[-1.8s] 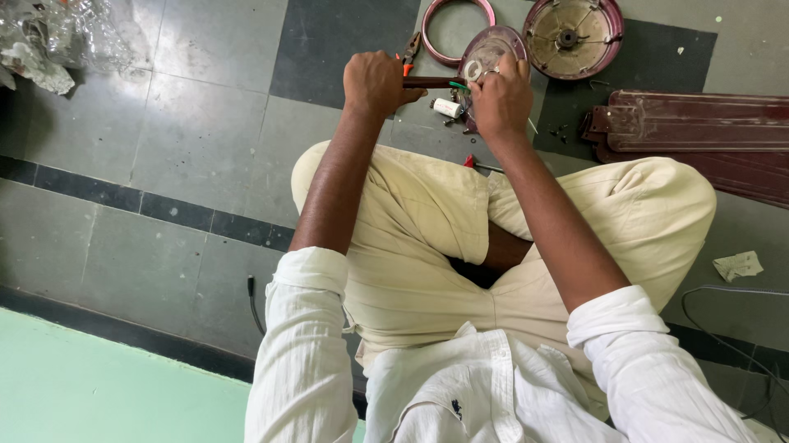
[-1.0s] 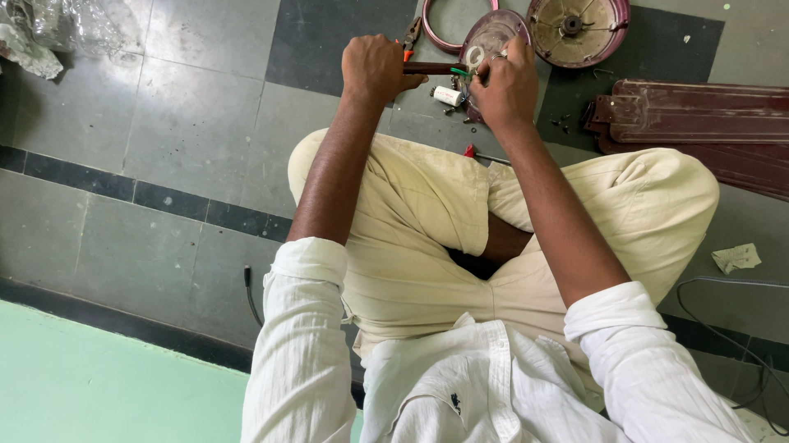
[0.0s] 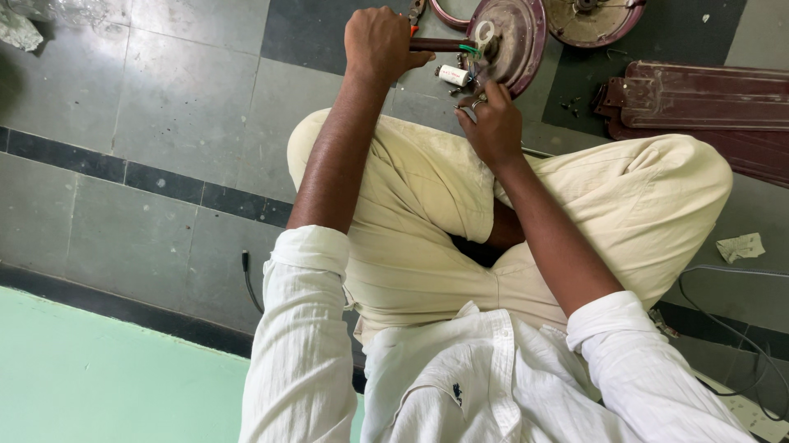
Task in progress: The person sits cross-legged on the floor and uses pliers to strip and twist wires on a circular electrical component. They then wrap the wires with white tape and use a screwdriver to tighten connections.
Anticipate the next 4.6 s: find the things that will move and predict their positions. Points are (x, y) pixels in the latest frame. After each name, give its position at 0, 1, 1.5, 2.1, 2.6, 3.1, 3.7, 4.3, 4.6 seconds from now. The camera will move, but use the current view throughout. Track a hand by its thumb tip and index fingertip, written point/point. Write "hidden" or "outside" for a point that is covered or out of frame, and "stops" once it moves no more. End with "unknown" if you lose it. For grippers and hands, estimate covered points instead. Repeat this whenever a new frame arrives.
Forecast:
small metal bolt: hidden (459, 105) (517, 64) hidden hidden hidden (652, 45) stops
left hand: (430, 62)/(389, 49) (431, 55)/(400, 45) (434, 60)/(395, 54) (431, 62)/(385, 57) (431, 66)/(384, 59) (433, 66)/(388, 60) (435, 71)/(396, 64) (446, 63)/(393, 67) (445, 57)/(393, 64)
right hand: (458, 116)/(464, 105) (457, 112)/(465, 105) (516, 72)/(527, 62) (656, 52)/(660, 51) (651, 47)/(654, 49) unknown

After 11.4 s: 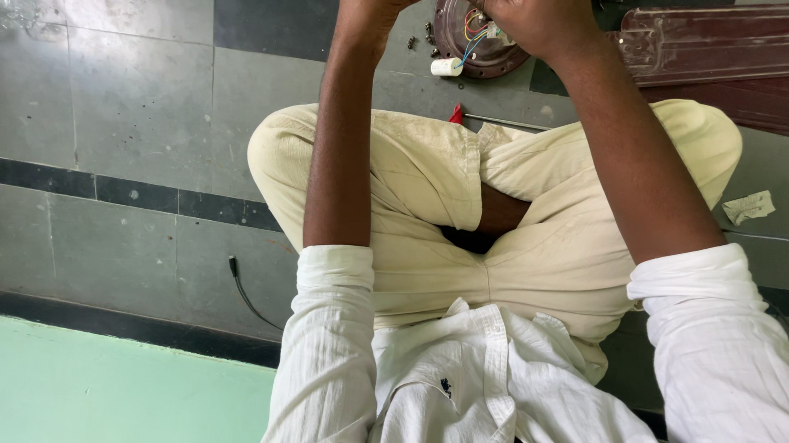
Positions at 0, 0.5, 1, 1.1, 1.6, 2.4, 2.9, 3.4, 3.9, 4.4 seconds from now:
orange-handled pliers: hidden hidden (374, 23) (380, 9) (379, 12) (459, 106) (521, 128) (478, 133) (480, 127) (479, 126)
green fan wires: hidden hidden hidden outside outside outside (469, 9) (456, 17) (464, 15) (465, 14)

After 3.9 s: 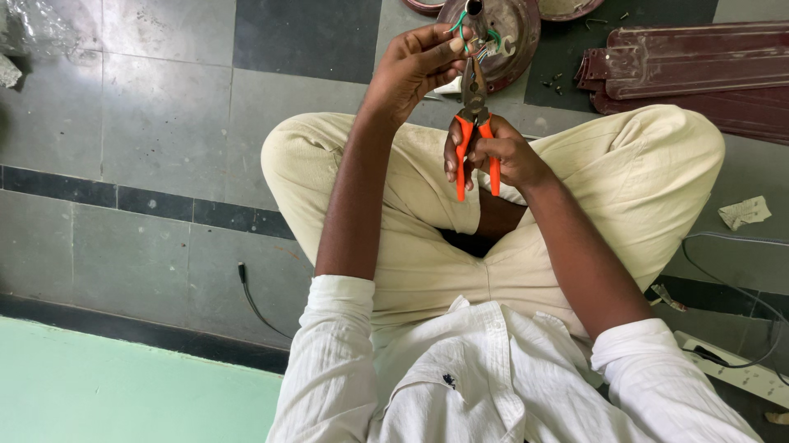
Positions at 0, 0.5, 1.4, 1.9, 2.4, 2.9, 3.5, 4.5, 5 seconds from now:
orange-handled pliers: (475, 123) (474, 123) (476, 120) (479, 118) (476, 117) (471, 119) (479, 119) (487, 105) (476, 121)
right hand: (477, 155)/(458, 141) (479, 151)/(463, 140) (478, 148)/(458, 139) (479, 145)/(468, 140) (473, 141)/(454, 126) (469, 147)/(448, 134) (480, 146)/(459, 139) (485, 121)/(484, 109) (481, 148)/(457, 141)

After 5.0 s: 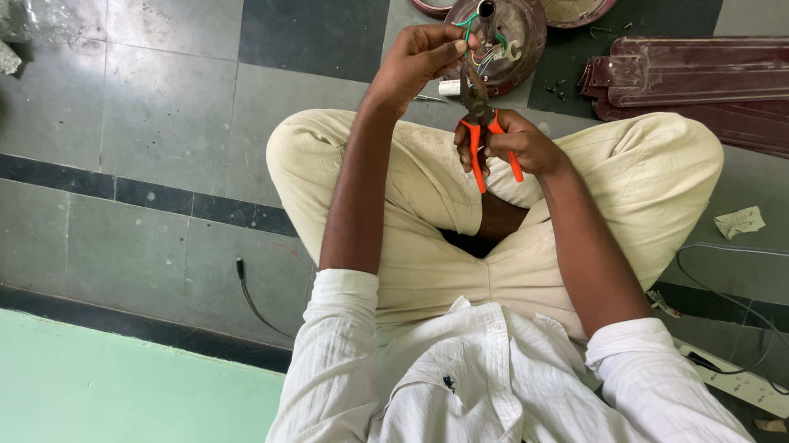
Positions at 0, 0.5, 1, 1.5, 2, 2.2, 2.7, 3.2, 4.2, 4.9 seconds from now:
right hand: (485, 147)/(461, 139) (489, 144)/(464, 135) (490, 146)/(460, 133) (488, 142)/(471, 137) (470, 134)/(455, 122) (477, 134)/(455, 131) (493, 146)/(464, 137) (483, 139)/(470, 136) (491, 145)/(461, 136) (499, 146)/(471, 140)

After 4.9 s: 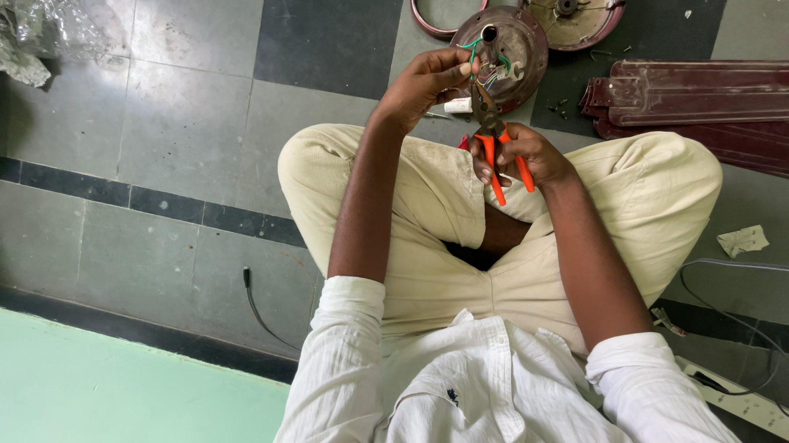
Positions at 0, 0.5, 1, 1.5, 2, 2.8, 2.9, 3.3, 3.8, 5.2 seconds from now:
green fan wires: (472, 49) (474, 48) (473, 49) (474, 52) (468, 47) (482, 49) (485, 50) (487, 52) (488, 53) (482, 55)
left hand: (472, 64)/(477, 72) (474, 71)/(481, 66) (476, 78)/(480, 67) (477, 87)/(484, 67) (453, 44)/(459, 33) (475, 62)/(478, 53) (476, 63)/(479, 54) (480, 64)/(485, 58) (482, 65)/(486, 60) (474, 71)/(473, 69)
right hand: (505, 160)/(477, 154) (485, 148)/(476, 143) (499, 135)/(493, 119) (491, 143)/(482, 131) (494, 143)/(483, 133) (489, 145)/(476, 134) (487, 143)/(471, 132) (485, 150)/(459, 142) (486, 151)/(461, 141) (491, 142)/(478, 131)

